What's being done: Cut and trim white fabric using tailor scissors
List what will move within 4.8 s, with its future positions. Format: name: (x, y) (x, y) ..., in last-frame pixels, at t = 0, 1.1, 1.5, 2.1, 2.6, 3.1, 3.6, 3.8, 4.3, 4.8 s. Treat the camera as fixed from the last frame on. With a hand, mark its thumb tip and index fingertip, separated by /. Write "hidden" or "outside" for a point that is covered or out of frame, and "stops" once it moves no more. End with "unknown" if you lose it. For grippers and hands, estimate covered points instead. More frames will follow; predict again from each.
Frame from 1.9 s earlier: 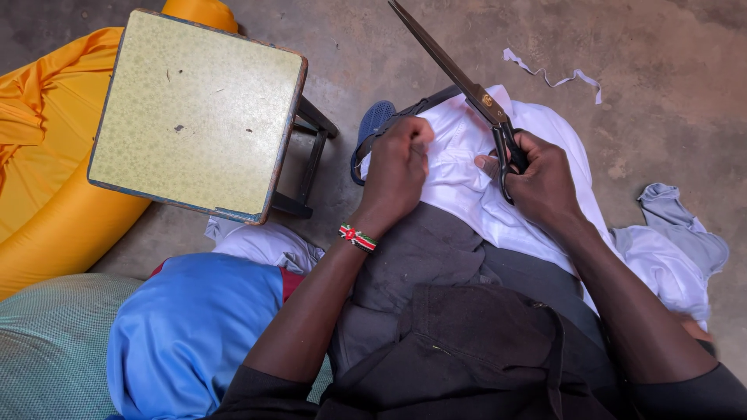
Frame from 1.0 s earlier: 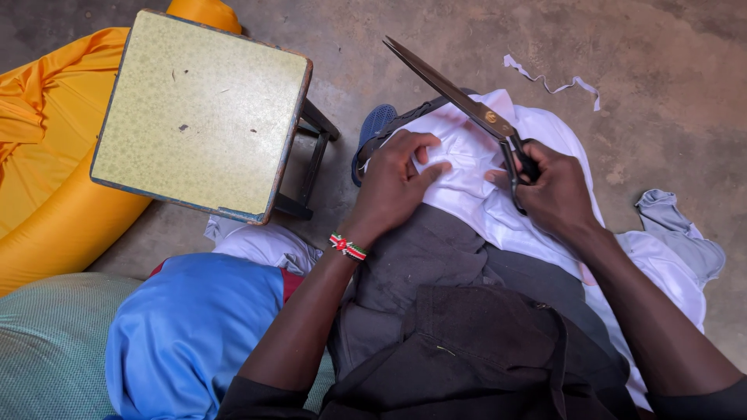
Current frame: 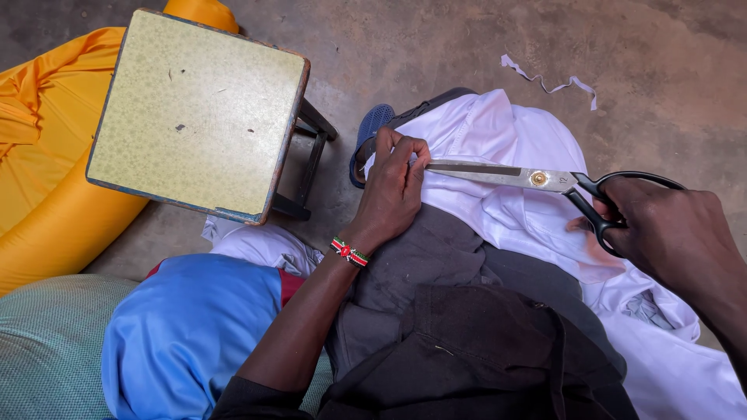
large black-handled tailor scissors: (538, 178) (513, 115) (567, 68) outside (665, 234) (632, 223) (614, 111) (593, 62) (636, 49) outside
white garment with grey sleeves: (504, 184) (487, 177) (501, 178) (609, 176) (517, 158) (504, 164) (499, 132) (506, 114) (506, 138) (564, 145)
left hand: (419, 158)/(424, 164) (405, 185)/(396, 137) (387, 163)/(399, 146) (423, 66)/(441, 44) (358, 94)/(359, 86) (367, 127)/(369, 113) (412, 99)/(420, 84) (456, 46)/(459, 35) (450, 117)/(450, 98) (287, 4)/outside
right hand: (593, 219)/(617, 221) (507, 193)/(540, 167) (559, 143)/(580, 144) outside (614, 275)/(628, 289) (590, 264)/(641, 290) (578, 170)/(623, 174) (572, 125)/(597, 121) (640, 114)/(636, 110) outside

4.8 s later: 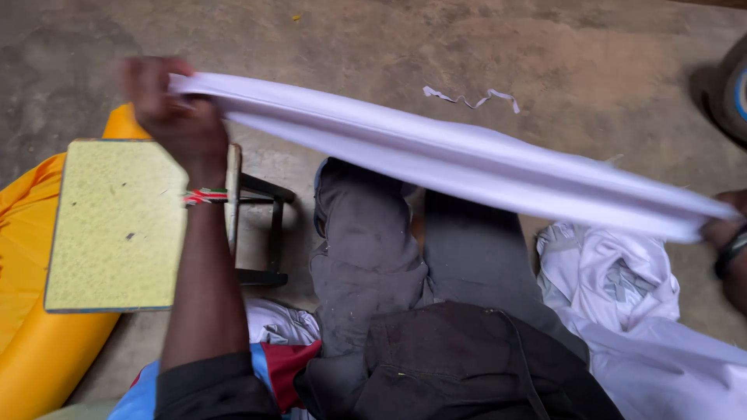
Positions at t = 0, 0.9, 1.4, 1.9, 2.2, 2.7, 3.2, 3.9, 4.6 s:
large black-handled tailor scissors: (733, 247) (500, 209) (553, 260) (571, 281) (562, 282) (552, 276) (550, 271) (530, 259) (512, 249)
white garment with grey sleeves: (455, 157) (426, 186) (433, 189) (442, 188) (441, 187) (439, 187) (438, 186) (436, 187) (432, 192)
left hand: (188, 107)/(190, 78) (493, 262)/(479, 252) (501, 255)/(491, 251) (496, 260)/(473, 246) (495, 262)/(474, 248) (496, 261)/(480, 250) (493, 261)/(468, 247) (474, 248)/(447, 228) (477, 251)/(436, 223)
right hand: (708, 223)/(713, 207) (492, 268)/(508, 268) (562, 332)/(605, 314) (584, 356)/(629, 339) (578, 360)/(620, 337) (566, 351)/(624, 332) (559, 342)/(613, 333) (538, 337)/(599, 315) (523, 320)/(576, 303)

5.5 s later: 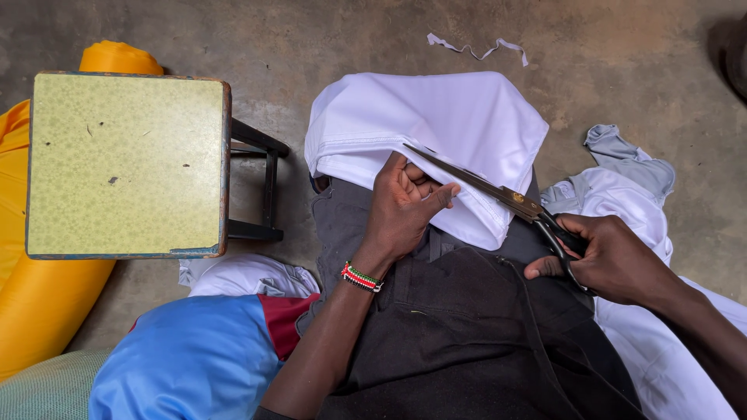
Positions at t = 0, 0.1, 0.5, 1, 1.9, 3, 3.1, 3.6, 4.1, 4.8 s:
large black-handled tailor scissors: (517, 199) (518, 200) (497, 188) (505, 186) (490, 178) (479, 178) (473, 177) (476, 171) (469, 173) (470, 175)
left hand: (458, 189)/(436, 168) (459, 190)/(438, 167) (455, 191)/(419, 153) (427, 156)/(419, 148) (406, 147)/(401, 150) (405, 159)/(384, 145) (412, 166)/(382, 147) (411, 163)/(390, 145) (411, 165)/(377, 143) (392, 151)/(374, 137)
right hand: (525, 271)/(573, 258) (530, 274)/(578, 260) (507, 268)/(550, 243) (510, 264)/(564, 242) (498, 256)/(554, 231) (486, 260)/(540, 227) (484, 261)/(534, 225) (487, 247)/(536, 226) (478, 258)/(525, 222) (479, 258)/(532, 225)

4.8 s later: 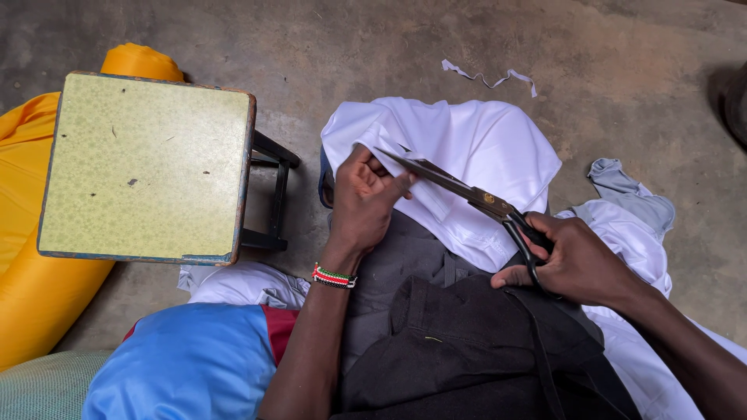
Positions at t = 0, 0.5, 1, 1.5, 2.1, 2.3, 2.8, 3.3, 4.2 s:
large black-handled tailor scissors: (488, 201) (480, 191) (484, 194) (479, 182) (478, 180) (476, 179) (485, 180) (475, 181) (485, 178)
left hand: (417, 174)/(400, 158) (439, 189)/(404, 141) (431, 183)/(408, 147) (438, 179)/(406, 143) (429, 169)/(406, 146) (440, 174)/(412, 153) (404, 154)/(406, 159) (426, 175)/(408, 158) (420, 170)/(403, 160)
right hand: (492, 283)/(547, 254) (487, 271)/(540, 245) (488, 282)/(541, 245) (487, 263)/(540, 234) (483, 272)/(538, 228) (483, 271)/(535, 227) (491, 255)/(547, 231) (483, 269)/(534, 226) (491, 259)/(549, 231)

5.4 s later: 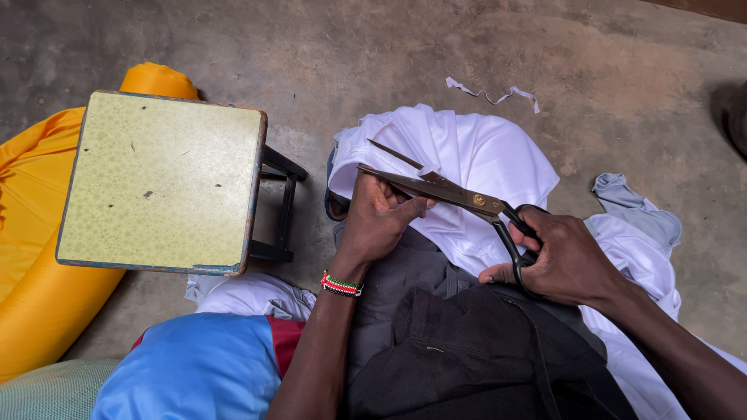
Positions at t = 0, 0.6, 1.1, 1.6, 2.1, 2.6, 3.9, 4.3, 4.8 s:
large black-handled tailor scissors: (479, 202) (475, 194) (470, 192) (499, 147) (594, 116) (639, 193) (408, 129) (408, 131) (423, 124)
white garment with grey sleeves: (453, 170) (453, 169) (453, 168) (453, 176) (514, 206) (535, 201) (472, 181) (468, 178) (478, 176)
left hand: (433, 200)/(410, 174) (433, 202)/(403, 171) (437, 201)/(407, 154) (482, 224)/(469, 216) (432, 138)/(444, 103) (456, 120)/(462, 118) (356, 150)/(368, 166) (368, 142)/(371, 157) (361, 145)/(361, 130)
right hand: (483, 282)/(524, 243) (484, 266)/(533, 242) (477, 265)/(524, 241) (490, 216)/(500, 210) (589, 200)/(600, 189) (635, 257)/(654, 261) (417, 184)/(428, 180) (420, 185)/(430, 180) (429, 174)/(442, 170)

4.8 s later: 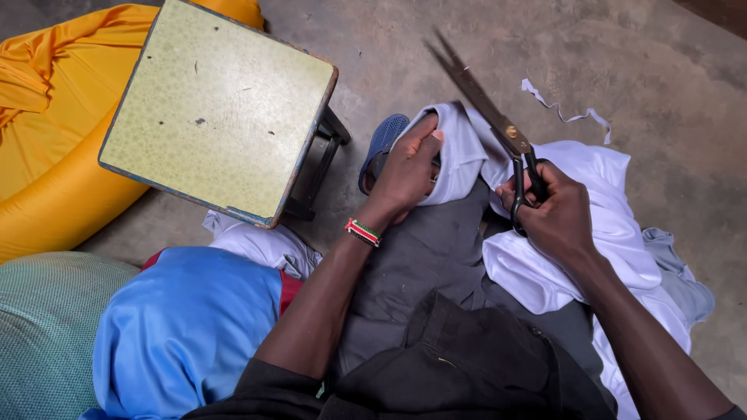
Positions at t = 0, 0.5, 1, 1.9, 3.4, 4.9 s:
large black-handled tailor scissors: (511, 134) (470, 147) (472, 153) (576, 200) (550, 226) (536, 211)
white garment with grey sleeves: (554, 210) (539, 204) (537, 212) (531, 224) (547, 225) (538, 218)
left hand: (437, 138)/(439, 121) (416, 162)/(422, 150) (434, 185)/(439, 189) (431, 189)/(432, 193) (440, 197)/(445, 199) (427, 190)/(427, 195)
right hand: (499, 190)/(514, 190) (497, 208)/(498, 193) (496, 213)/(506, 198) (647, 257)/(665, 258) (632, 275)/(647, 267) (614, 249)/(624, 248)

